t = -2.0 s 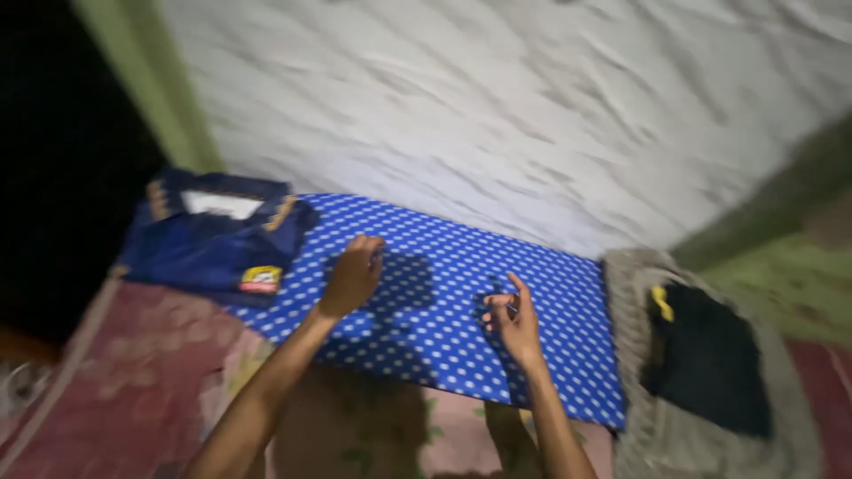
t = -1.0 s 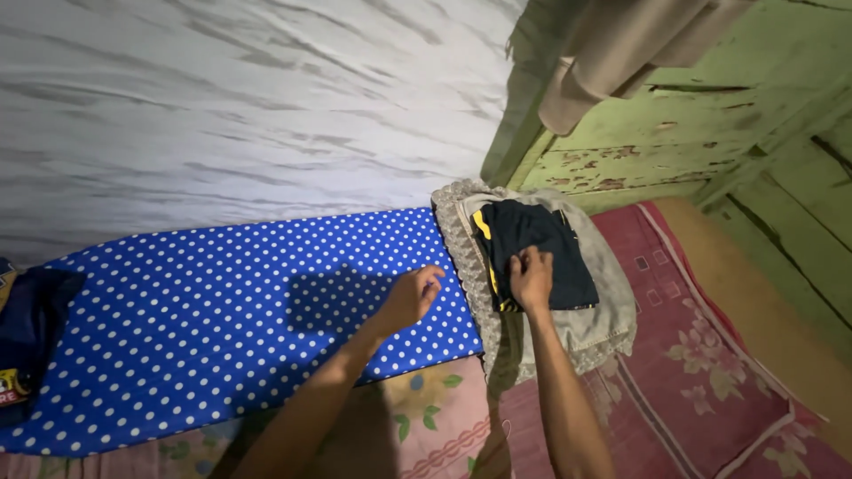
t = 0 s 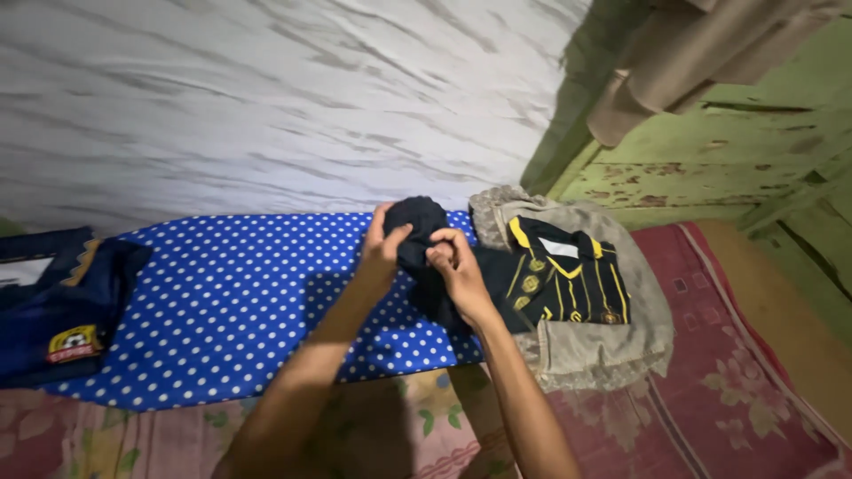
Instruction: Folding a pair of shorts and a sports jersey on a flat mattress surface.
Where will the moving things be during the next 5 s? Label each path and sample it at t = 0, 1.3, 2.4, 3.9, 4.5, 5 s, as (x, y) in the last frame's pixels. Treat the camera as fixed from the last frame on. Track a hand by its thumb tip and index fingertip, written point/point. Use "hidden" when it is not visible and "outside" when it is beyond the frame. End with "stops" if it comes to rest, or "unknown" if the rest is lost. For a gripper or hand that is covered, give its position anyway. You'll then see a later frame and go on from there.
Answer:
black shorts with yellow trim: (442, 275) (343, 261) (317, 213) (317, 287) (313, 271) (290, 217)
left hand: (408, 227)/(406, 207) (310, 235)/(319, 221) (191, 118)/(174, 115) (344, 212)/(322, 176) (284, 197)/(306, 166) (189, 117)/(194, 98)
right hand: (429, 253)/(432, 241) (371, 203)/(373, 181) (467, 136)/(478, 134) (332, 247)/(315, 214) (366, 246)/(364, 228) (452, 168)/(444, 181)

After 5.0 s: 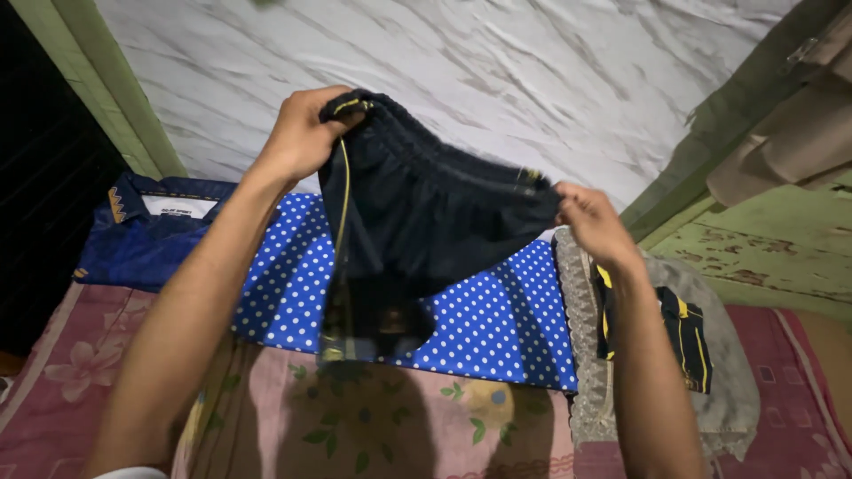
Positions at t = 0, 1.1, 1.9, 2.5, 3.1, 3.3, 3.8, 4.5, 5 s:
black shorts with yellow trim: (419, 213) (473, 188) (447, 252) (408, 261) (424, 271) (412, 287) (416, 278) (414, 270) (405, 291)
left hand: (357, 117)/(365, 103) (355, 79)/(364, 86) (395, 192)/(409, 141) (394, 205)/(400, 193) (328, 235)/(340, 222) (337, 298)/(350, 277) (371, 302)/(383, 289) (328, 294)/(349, 273) (294, 343)/(331, 310)
right hand: (559, 201)/(547, 212) (622, 146)/(624, 142) (527, 186)/(526, 186) (462, 282)/(462, 269) (555, 276)/(553, 264) (519, 324)/(511, 309) (485, 325)/(483, 310) (516, 322)/(512, 310) (531, 370)/(515, 340)

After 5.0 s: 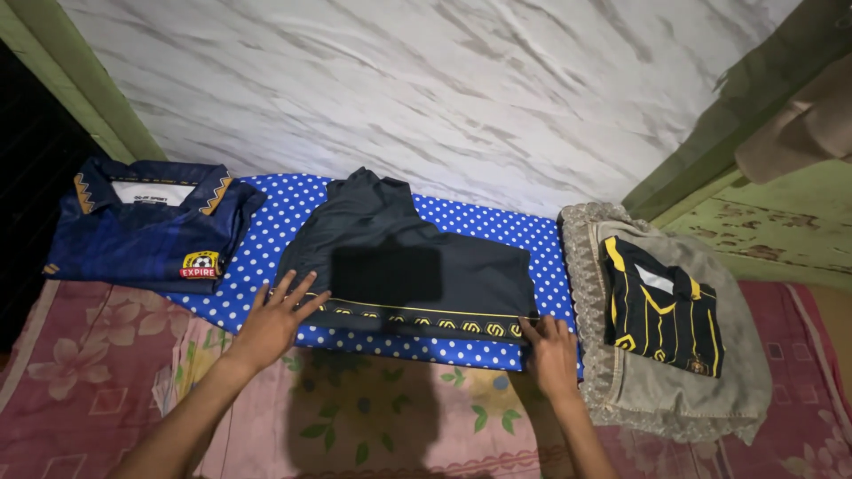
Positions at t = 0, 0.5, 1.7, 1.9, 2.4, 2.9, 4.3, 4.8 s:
left hand: (292, 324)/(329, 290) (375, 315)/(372, 312) (375, 328)/(375, 291) (357, 329)/(355, 301) (362, 288)/(358, 259) (355, 286)/(353, 257) (393, 237)/(387, 224) (405, 307)/(423, 298)
right hand: (535, 348)/(520, 318) (429, 318)/(428, 283) (454, 304)/(467, 269) (400, 302)/(412, 271) (407, 304)/(420, 270) (493, 299)/(512, 274) (485, 270)/(494, 246) (413, 261)/(424, 220)

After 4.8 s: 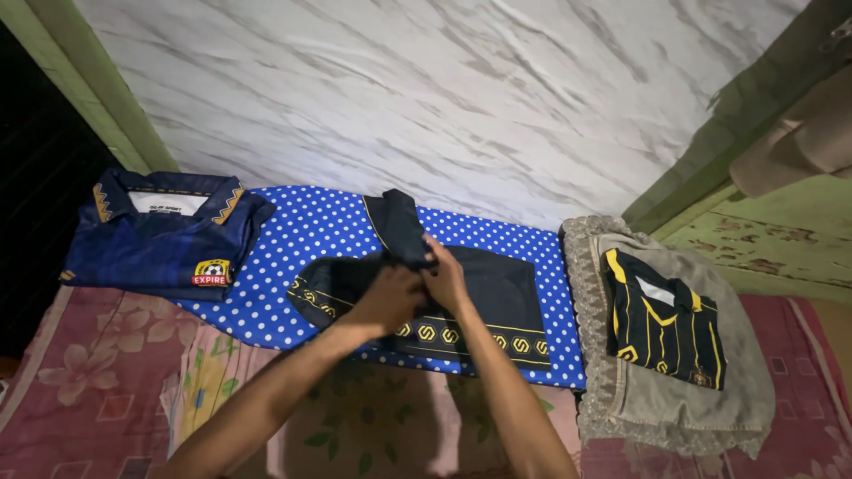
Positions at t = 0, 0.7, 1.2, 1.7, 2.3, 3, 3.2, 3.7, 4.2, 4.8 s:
left hand: (411, 318)/(429, 309) (322, 272)/(328, 254) (338, 309)/(352, 289) (314, 282)/(332, 263) (320, 281)/(345, 261) (307, 243)/(315, 231) (305, 237)/(313, 222) (309, 274)/(319, 265) (282, 302)/(315, 296) (358, 282)/(347, 292)
right hand: (419, 272)/(430, 231) (456, 258)/(449, 243) (406, 250)/(411, 220) (468, 212)/(465, 210) (416, 230)/(415, 216) (501, 244)/(509, 242) (531, 210)/(524, 211) (552, 306)/(547, 282) (548, 329)/(537, 312) (486, 300)/(486, 268)

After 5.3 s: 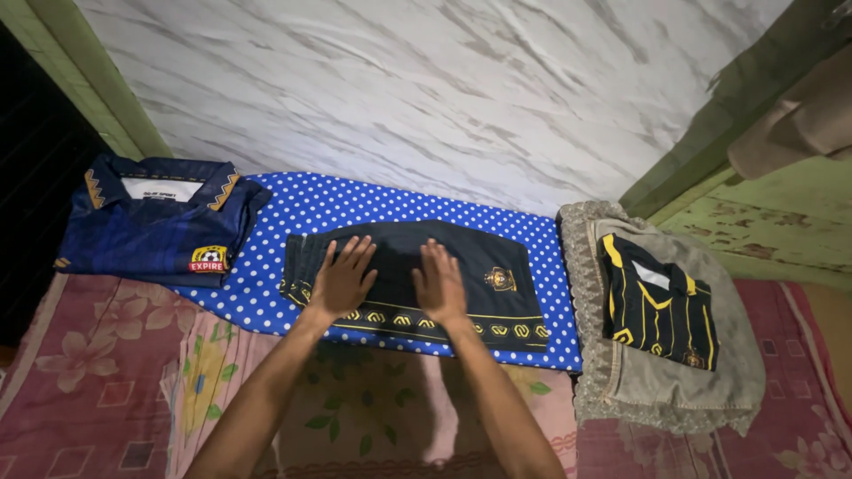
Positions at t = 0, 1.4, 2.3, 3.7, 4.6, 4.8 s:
black shorts with yellow trim: (415, 283) (415, 283) (415, 283) (415, 283) (421, 291) (433, 291)
left hand: (374, 272)/(371, 244) (371, 269)/(367, 241) (371, 269)/(367, 241) (305, 261)/(311, 231) (357, 261)/(337, 227) (406, 282)/(398, 250)
right hand: (414, 269)/(424, 243) (446, 285)/(461, 255) (418, 268)/(427, 238) (469, 288)/(482, 261) (404, 284)/(398, 268) (421, 267)/(402, 269)

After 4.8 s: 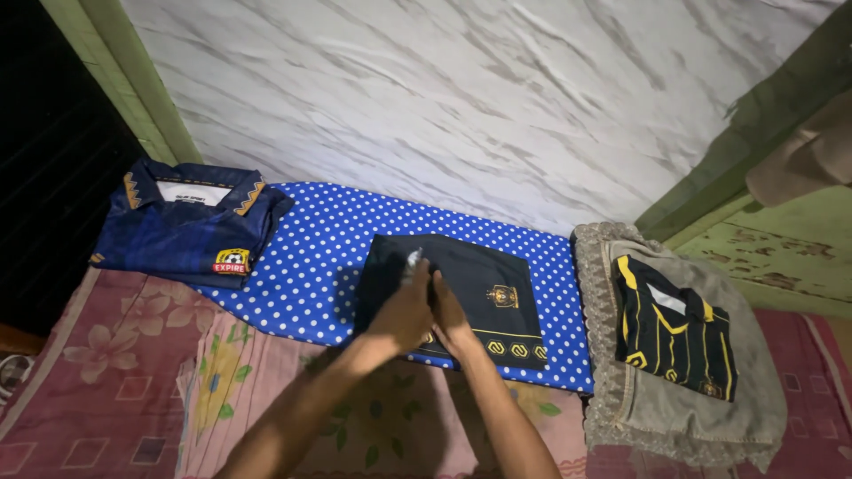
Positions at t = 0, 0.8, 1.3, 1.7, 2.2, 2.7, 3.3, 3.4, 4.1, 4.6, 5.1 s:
black shorts with yellow trim: (450, 298) (472, 298) (475, 299) (472, 299) (477, 302) (475, 302) (473, 297) (473, 297) (472, 298) (454, 289) (444, 284)
left hand: (422, 290)/(416, 258) (428, 329)/(429, 290) (447, 342)/(451, 328) (435, 346)/(441, 337) (443, 349)/(444, 342) (442, 337)/(441, 331) (444, 306)/(436, 272) (443, 305)/(435, 273) (442, 245)/(445, 234) (399, 276)/(394, 263) (412, 264)/(386, 250)
right hand: (437, 277)/(417, 278) (519, 289)/(519, 262) (469, 281)/(472, 253) (443, 272)/(444, 247) (421, 240)/(425, 234) (439, 244)/(438, 232) (480, 298)/(493, 272) (479, 296)/(492, 271) (512, 332)/(534, 309) (483, 290)/(503, 265) (485, 280)/(514, 282)

